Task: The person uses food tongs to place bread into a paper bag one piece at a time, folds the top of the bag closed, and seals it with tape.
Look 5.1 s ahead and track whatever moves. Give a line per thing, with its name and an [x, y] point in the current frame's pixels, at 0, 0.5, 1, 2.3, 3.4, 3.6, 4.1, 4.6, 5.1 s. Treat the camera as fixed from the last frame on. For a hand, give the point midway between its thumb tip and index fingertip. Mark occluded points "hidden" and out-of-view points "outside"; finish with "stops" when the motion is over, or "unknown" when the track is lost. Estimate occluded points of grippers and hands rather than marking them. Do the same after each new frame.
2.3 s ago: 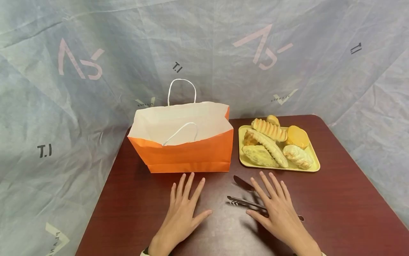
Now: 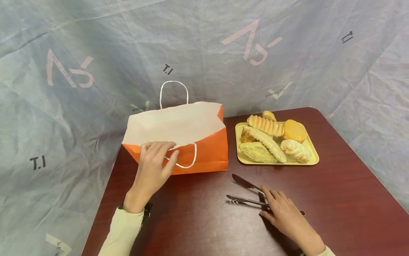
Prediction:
metal food tongs: [259, 198] [259, 198] [266, 182] [293, 170] [292, 166] [293, 167] [295, 166] [296, 162] [297, 162]
long thin ridged bread: [267, 142] [267, 142] [267, 142] [267, 142] [262, 140] [262, 139] [261, 135] [263, 126] [262, 123]
left hand: [177, 149] [179, 152] [180, 153] [182, 157] stops
right hand: [261, 200] [264, 203] [272, 188] [300, 175] [300, 177] [300, 177] [302, 176] [304, 174] [305, 173]

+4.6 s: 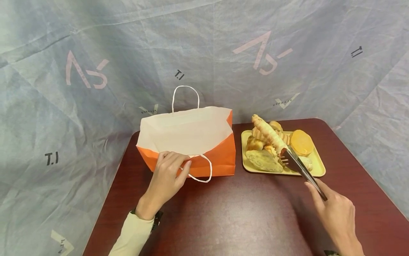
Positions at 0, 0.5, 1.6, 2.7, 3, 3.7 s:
metal food tongs: [304, 171] [305, 171] [310, 166] [305, 155] [287, 149] [269, 143]
long thin ridged bread: [270, 134] [270, 131] [268, 122] [256, 113] [237, 111] [215, 113]
right hand: [311, 184] [312, 183] [320, 180] [314, 171] [296, 164] [277, 155]

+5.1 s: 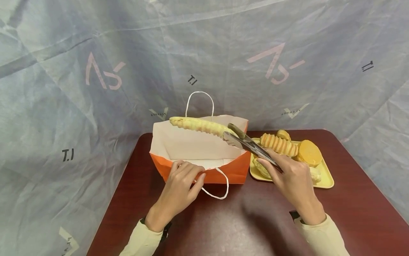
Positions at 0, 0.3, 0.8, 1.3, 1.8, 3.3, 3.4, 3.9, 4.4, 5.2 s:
metal food tongs: [253, 146] [250, 146] [246, 148] [253, 150] [268, 153] [297, 167] [298, 169] [300, 173] [300, 175] [297, 176]
long thin ridged bread: [202, 125] [200, 128] [196, 137] hidden hidden [219, 168] stops
right hand: [262, 157] [259, 157] [256, 159] [261, 160] [278, 163] [306, 178] [307, 179] [308, 183] [309, 185] [304, 184]

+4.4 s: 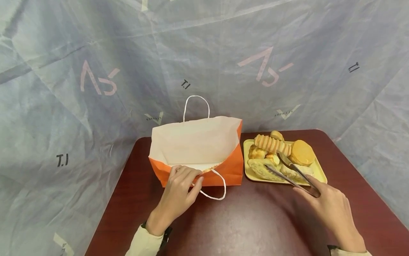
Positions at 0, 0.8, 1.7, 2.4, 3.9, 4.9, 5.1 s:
flat oval yellow bread: [263, 169] [263, 169] [263, 169] [263, 169] [264, 167] [265, 159] [265, 157]

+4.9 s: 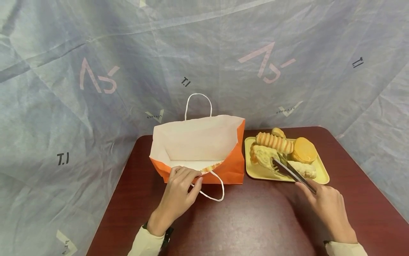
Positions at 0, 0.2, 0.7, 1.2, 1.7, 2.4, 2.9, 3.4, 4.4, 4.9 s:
metal food tongs: [294, 174] [294, 173] [296, 170] [298, 168] [299, 167] [299, 165] [296, 164] [292, 159] [259, 147] [252, 145]
flat oval yellow bread: [267, 157] [267, 155] [268, 151] [269, 146] [269, 145] [268, 142] [263, 140] [257, 135] [222, 129] [214, 128]
right hand: [302, 183] [303, 183] [305, 180] [306, 179] [307, 179] [307, 177] [305, 178] [300, 172] [269, 159] [261, 157]

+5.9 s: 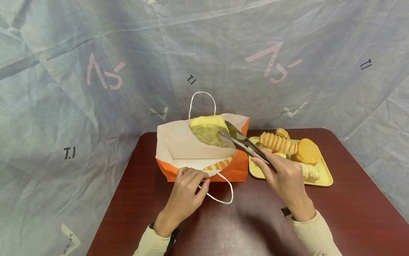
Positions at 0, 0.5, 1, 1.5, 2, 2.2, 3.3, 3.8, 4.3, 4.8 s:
metal food tongs: [247, 145] [243, 147] [238, 150] [238, 151] [239, 150] [241, 150] [275, 151] [292, 159] [300, 165] [305, 172]
flat oval yellow bread: [210, 130] [206, 133] [202, 136] [201, 138] [212, 155] stops
right hand: [256, 156] [252, 158] [248, 159] [246, 159] [249, 159] [250, 159] [283, 163] [301, 170] [308, 173] [314, 182]

